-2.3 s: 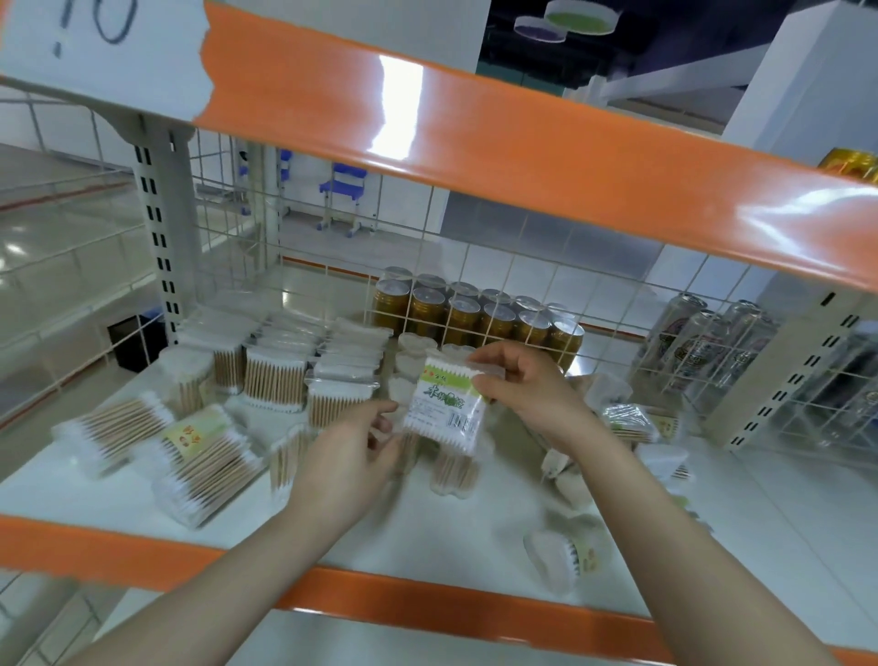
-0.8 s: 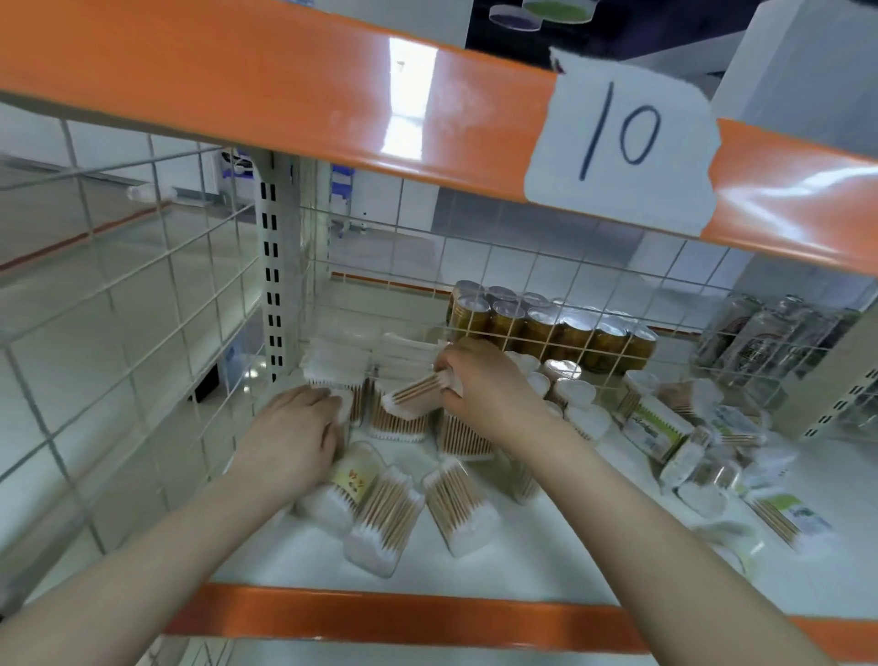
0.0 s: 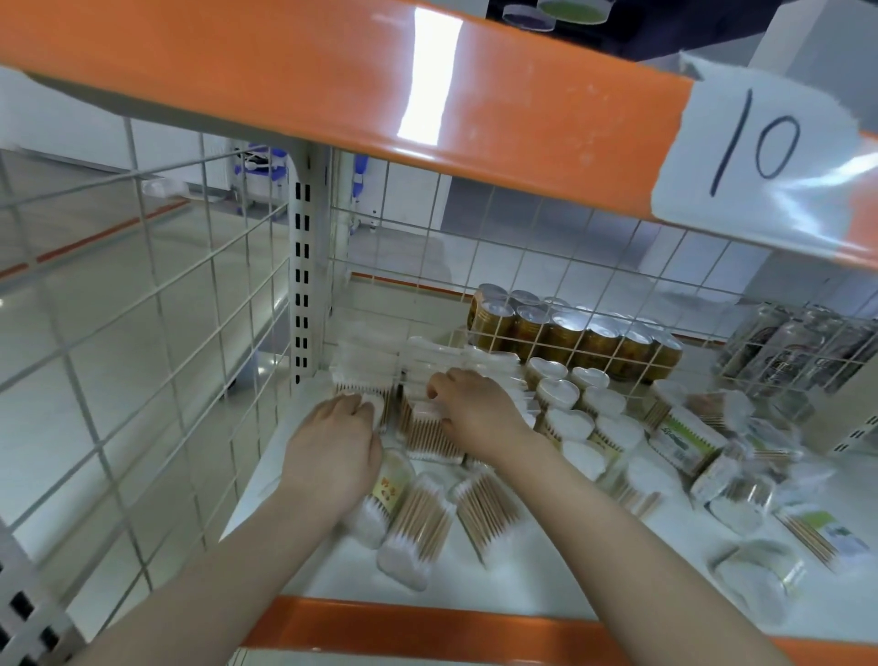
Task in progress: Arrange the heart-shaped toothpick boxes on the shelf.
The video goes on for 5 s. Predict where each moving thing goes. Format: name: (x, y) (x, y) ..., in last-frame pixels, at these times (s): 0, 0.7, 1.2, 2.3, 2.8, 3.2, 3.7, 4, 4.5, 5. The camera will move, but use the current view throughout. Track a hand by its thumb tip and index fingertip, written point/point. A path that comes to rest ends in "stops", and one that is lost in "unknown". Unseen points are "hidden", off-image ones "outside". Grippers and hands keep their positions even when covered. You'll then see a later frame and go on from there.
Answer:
heart-shaped toothpick box: (488, 515) (488, 515) (488, 515) (491, 525) (507, 538) (577, 560) (684, 527) (718, 517) (732, 494) (715, 485)
left hand: (366, 456)/(360, 437) (359, 478)/(359, 436) (397, 458)/(404, 448) (428, 526)/(438, 492) (450, 526)/(458, 483) (518, 526)/(527, 481) (671, 548)/(623, 537) (694, 586)/(657, 516) (715, 524)/(685, 460) (711, 515)/(679, 473)
right hand: (448, 405)/(429, 388) (453, 408)/(434, 391) (470, 400)/(458, 376) (487, 533)/(506, 485) (509, 553)/(525, 502) (588, 533)/(597, 509) (701, 488)/(700, 497) (732, 469)/(738, 489) (750, 437)/(739, 461) (730, 444)/(716, 433)

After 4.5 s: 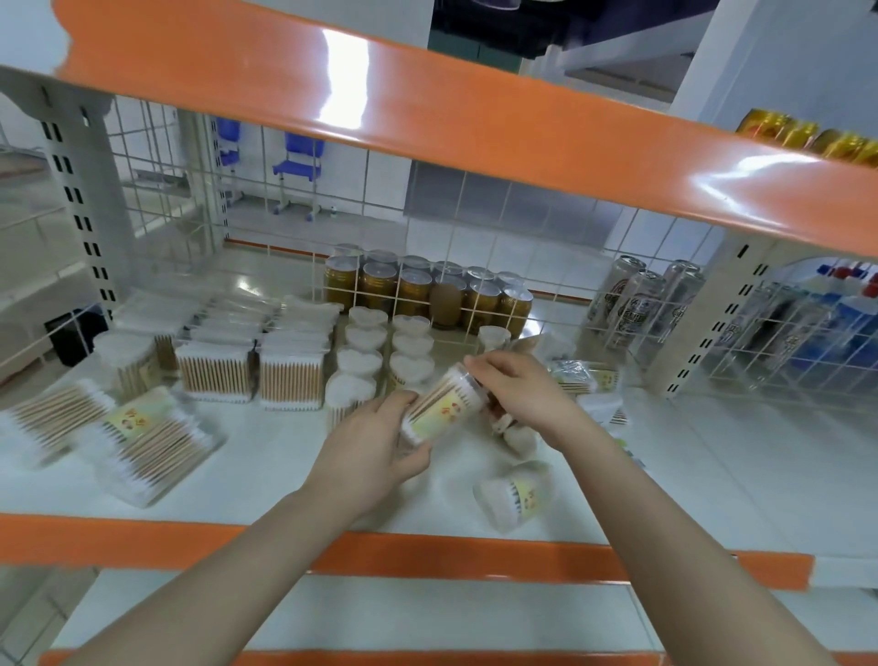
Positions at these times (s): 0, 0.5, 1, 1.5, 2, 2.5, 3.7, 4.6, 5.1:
heart-shaped toothpick box: (443, 405) (427, 397) (418, 394) (406, 392) (398, 396) (450, 411) (456, 362) (452, 362) (446, 344)
left hand: (433, 435)/(422, 381) (423, 426)/(415, 393) (420, 429)/(406, 398) (408, 432)/(402, 411) (407, 431)/(387, 389) (406, 425)/(407, 397) (403, 355)/(412, 337) (416, 356)/(418, 332) (417, 355)/(417, 331)
right hand: (465, 352)/(457, 376) (449, 360)/(440, 352) (424, 335)/(443, 371) (417, 333)/(431, 369) (417, 347)/(412, 353) (461, 375)/(460, 358) (453, 360)/(460, 339) (453, 360)/(448, 338) (447, 349)/(441, 329)

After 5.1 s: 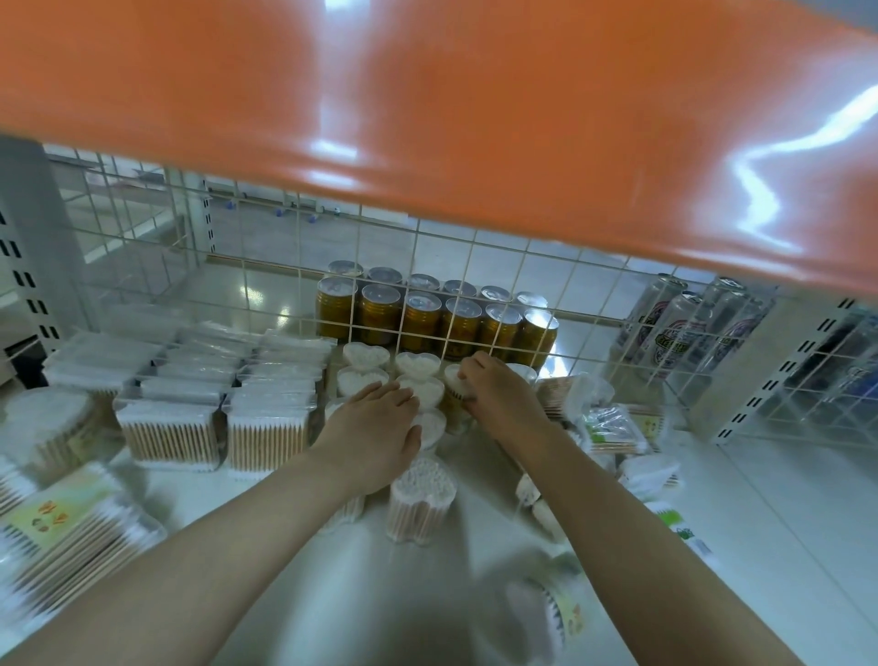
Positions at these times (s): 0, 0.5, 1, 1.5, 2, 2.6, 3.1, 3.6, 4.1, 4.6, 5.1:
heart-shaped toothpick box: (549, 608) (549, 608) (549, 608) (549, 608) (549, 608) (551, 611) (547, 610) (542, 608) (543, 563) (502, 533) (488, 542)
left hand: (426, 413)/(426, 378) (427, 414)/(428, 378) (437, 418)/(446, 383) (468, 504)/(471, 475) (509, 573)/(516, 545) (487, 603)/(498, 574) (459, 603)/(473, 572) (449, 600)/(464, 566) (471, 579)/(474, 519) (470, 513)/(471, 452) (444, 482)/(465, 435)
right hand: (461, 395)/(453, 369) (461, 387)/(457, 368) (487, 392)/(474, 374) (534, 455)/(529, 433) (592, 525)/(588, 503) (552, 581)/(578, 550) (589, 614)/(546, 547) (567, 635)/(550, 566) (547, 597)/(544, 540) (505, 583)/(510, 501) (483, 610)/(495, 512)

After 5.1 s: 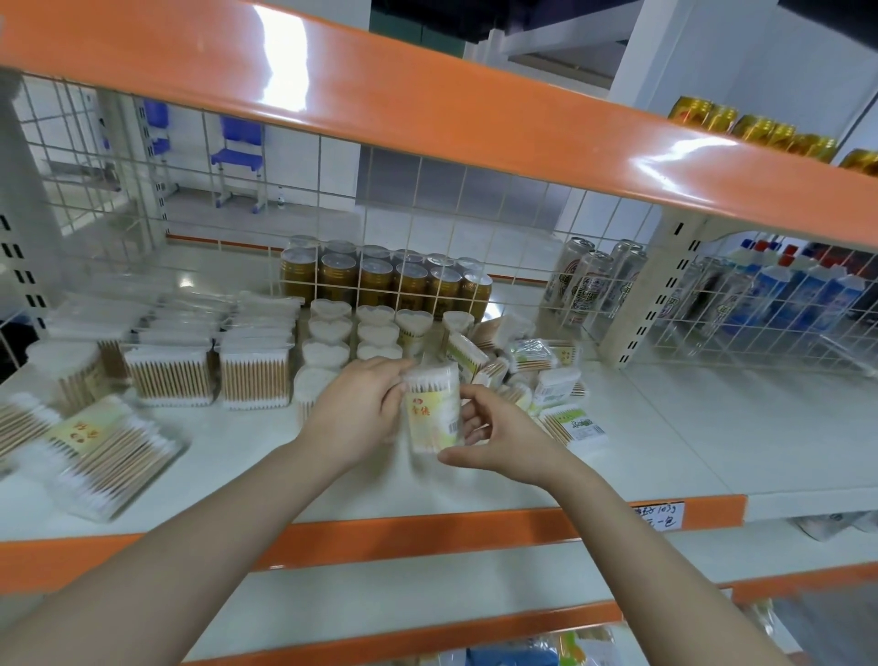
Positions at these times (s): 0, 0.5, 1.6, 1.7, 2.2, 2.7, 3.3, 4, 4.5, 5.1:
heart-shaped toothpick box: (434, 408) (425, 408) (437, 433) (432, 437) (441, 446) (439, 431) (430, 376) (411, 349) stops
left hand: (401, 375)/(414, 345) (389, 377)/(404, 355) (383, 384)/(398, 359) (375, 386)/(392, 363) (382, 387)/(388, 368) (389, 373)/(390, 350) (387, 354)/(391, 339) (388, 358)/(390, 349) (391, 357)/(397, 336) (399, 343)/(407, 326)
right hand: (433, 456)/(439, 395) (424, 454)/(432, 391) (433, 455)/(448, 416) (430, 459)/(445, 416) (438, 464)/(453, 397) (445, 444)/(439, 399) (430, 389)/(428, 350) (417, 356)/(415, 328) (425, 352)/(413, 321) (458, 311)/(461, 301)

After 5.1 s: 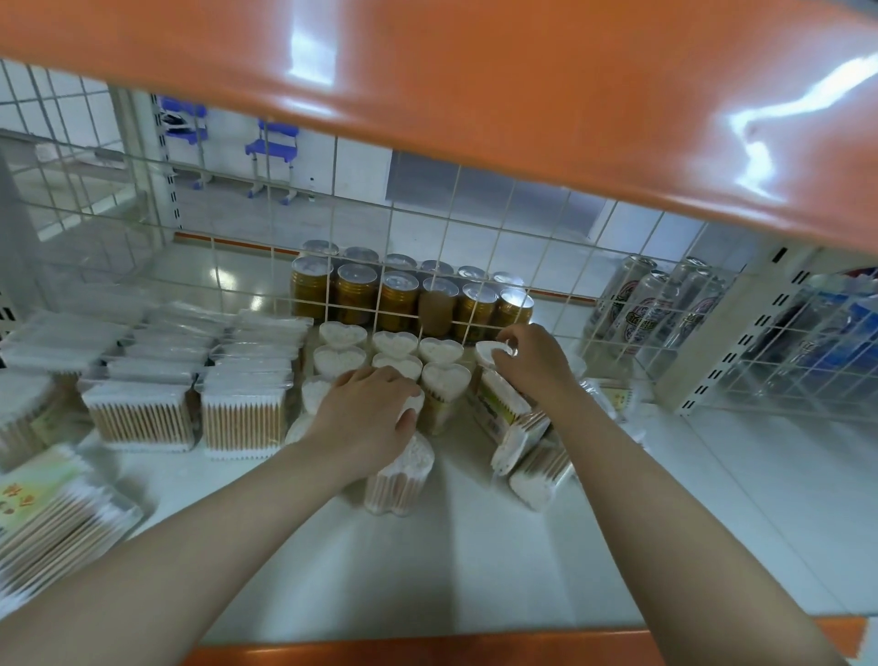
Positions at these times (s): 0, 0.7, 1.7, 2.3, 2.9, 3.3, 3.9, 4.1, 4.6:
heart-shaped toothpick box: (491, 360) (485, 358) (512, 359) (481, 421) (451, 434) (443, 438) (426, 451) stops
left hand: (420, 393)/(432, 369) (413, 392)/(426, 372) (438, 424)/(436, 420) (442, 471)/(417, 402) (450, 484)/(424, 423) (455, 489)/(414, 437) (447, 500)/(391, 462) (446, 504)/(388, 470) (438, 501)/(390, 437)
right hand: (494, 346)/(498, 331) (470, 351)/(491, 358) (518, 332)/(527, 325) (490, 403)/(476, 352) (462, 412)/(452, 370) (478, 399)/(457, 375) (468, 401)/(440, 383) (467, 403)/(439, 386) (465, 431)/(448, 409)

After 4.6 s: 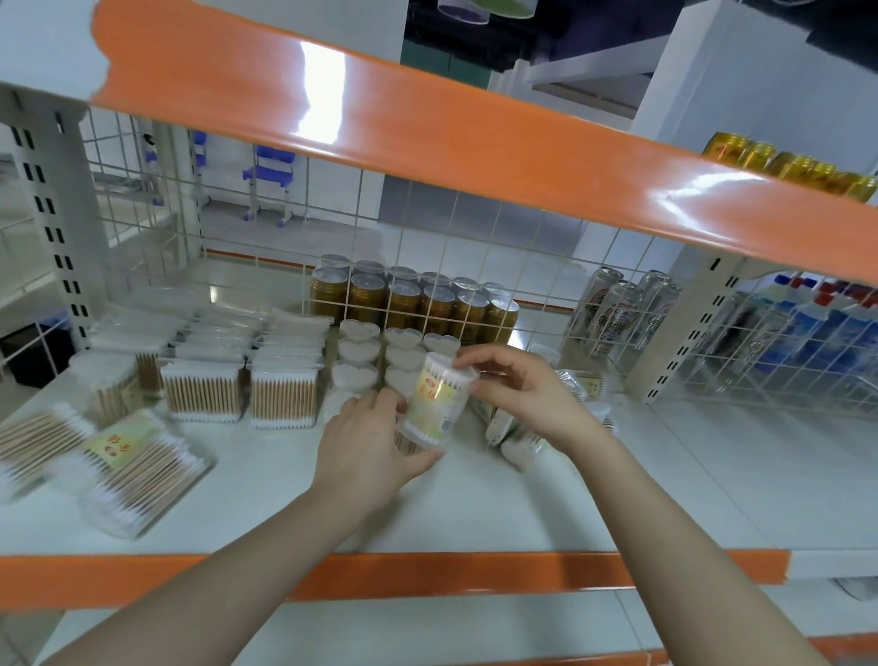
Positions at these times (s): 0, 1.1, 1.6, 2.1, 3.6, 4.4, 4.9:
heart-shaped toothpick box: (436, 400) (464, 413) (461, 409) (453, 397) (460, 401) stops
heart-shaped toothpick box: (523, 446) (523, 446) (523, 446) (523, 446) (534, 452) (498, 435) (477, 439)
left hand: (446, 442)/(408, 399) (404, 424)/(399, 422) (417, 445)/(420, 441) (415, 437)/(417, 438) (456, 480)/(464, 436) (476, 487)/(448, 417) (457, 482)/(439, 435)
right hand: (467, 386)/(455, 365) (461, 420)/(461, 398) (471, 433)/(467, 410) (458, 413)/(456, 388) (532, 463)/(517, 432) (499, 433)/(495, 400) (503, 437)/(492, 396)

